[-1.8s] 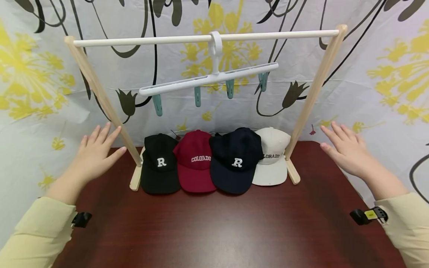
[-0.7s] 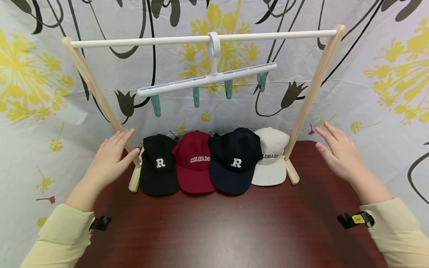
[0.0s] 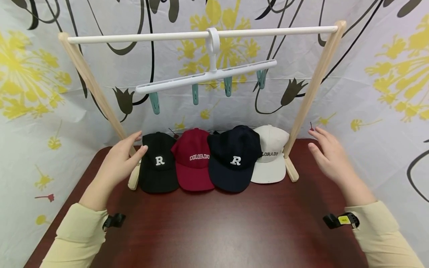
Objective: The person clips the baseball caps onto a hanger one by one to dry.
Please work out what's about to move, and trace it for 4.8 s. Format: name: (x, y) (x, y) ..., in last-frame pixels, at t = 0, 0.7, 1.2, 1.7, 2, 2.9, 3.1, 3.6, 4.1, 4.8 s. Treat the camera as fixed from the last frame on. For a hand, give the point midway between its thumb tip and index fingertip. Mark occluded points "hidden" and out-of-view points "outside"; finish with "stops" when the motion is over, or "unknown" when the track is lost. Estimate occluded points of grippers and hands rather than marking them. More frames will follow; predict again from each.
left hand: (148, 140) (160, 143) (166, 145) (174, 146) (179, 147) (191, 153) (193, 154) (199, 156) (206, 158) (213, 161)
right hand: (313, 137) (304, 142) (298, 151) (287, 155) (283, 156) (273, 159) (272, 160) (268, 161) (265, 163) (261, 164)

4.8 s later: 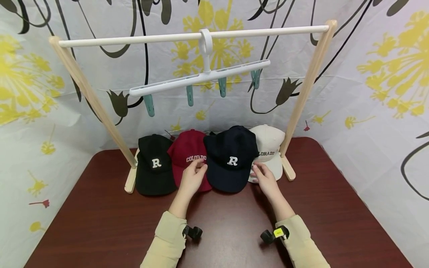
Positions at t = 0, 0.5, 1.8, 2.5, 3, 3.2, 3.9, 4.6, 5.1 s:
left hand: (209, 162) (211, 162) (211, 167) (211, 168) (212, 170) (212, 171) (213, 170) (214, 168) (214, 164)

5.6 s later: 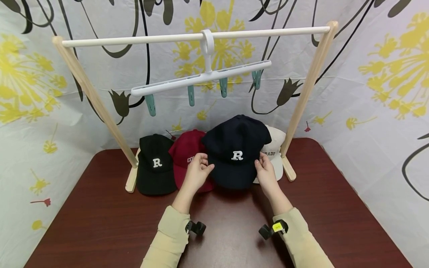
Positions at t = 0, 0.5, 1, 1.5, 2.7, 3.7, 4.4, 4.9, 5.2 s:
navy baseball cap with white R: (235, 151) (236, 146) (236, 142) (235, 138) (238, 134) (239, 135) (240, 136) stops
left hand: (215, 161) (214, 154) (214, 151) (214, 147) (214, 137) (217, 107) (221, 92) (223, 88) (224, 89)
right hand: (260, 156) (260, 151) (260, 147) (261, 143) (264, 139) (265, 141) stops

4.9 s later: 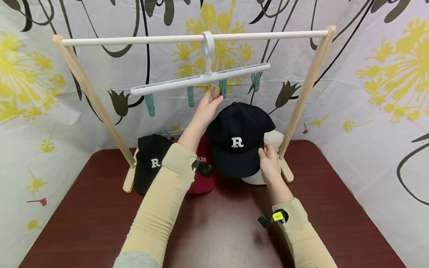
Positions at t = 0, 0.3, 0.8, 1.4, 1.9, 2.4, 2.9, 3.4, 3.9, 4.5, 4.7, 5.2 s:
left hand: (223, 90) (224, 91) (225, 90) (230, 87) (229, 86) (232, 87) (231, 89) stops

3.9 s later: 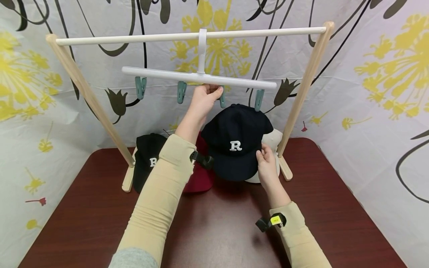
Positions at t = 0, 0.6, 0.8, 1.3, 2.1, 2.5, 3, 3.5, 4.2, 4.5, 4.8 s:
navy baseball cap with white R: (236, 141) (235, 140) (234, 139) (231, 139) (227, 136) (227, 135) (216, 130) stops
left hand: (227, 88) (227, 89) (227, 89) (226, 88) (225, 87) (224, 87) (220, 88) (213, 93) (203, 102) (198, 108) (194, 114)
right hand: (261, 146) (259, 143) (259, 143) (258, 142) (254, 145) (255, 146) (256, 148) (255, 149) (254, 150) stops

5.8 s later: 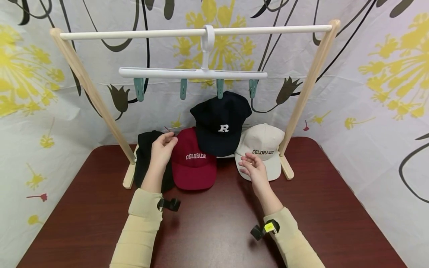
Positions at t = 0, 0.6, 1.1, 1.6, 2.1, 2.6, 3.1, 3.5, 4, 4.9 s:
left hand: (179, 135) (175, 148) (174, 154) (175, 159) (177, 162) (176, 163) (175, 165) (175, 166) (177, 167) (178, 173)
right hand: (248, 158) (239, 163) (232, 166) (226, 167) (223, 168) (221, 169) (220, 171) (221, 171) (221, 173) (219, 175)

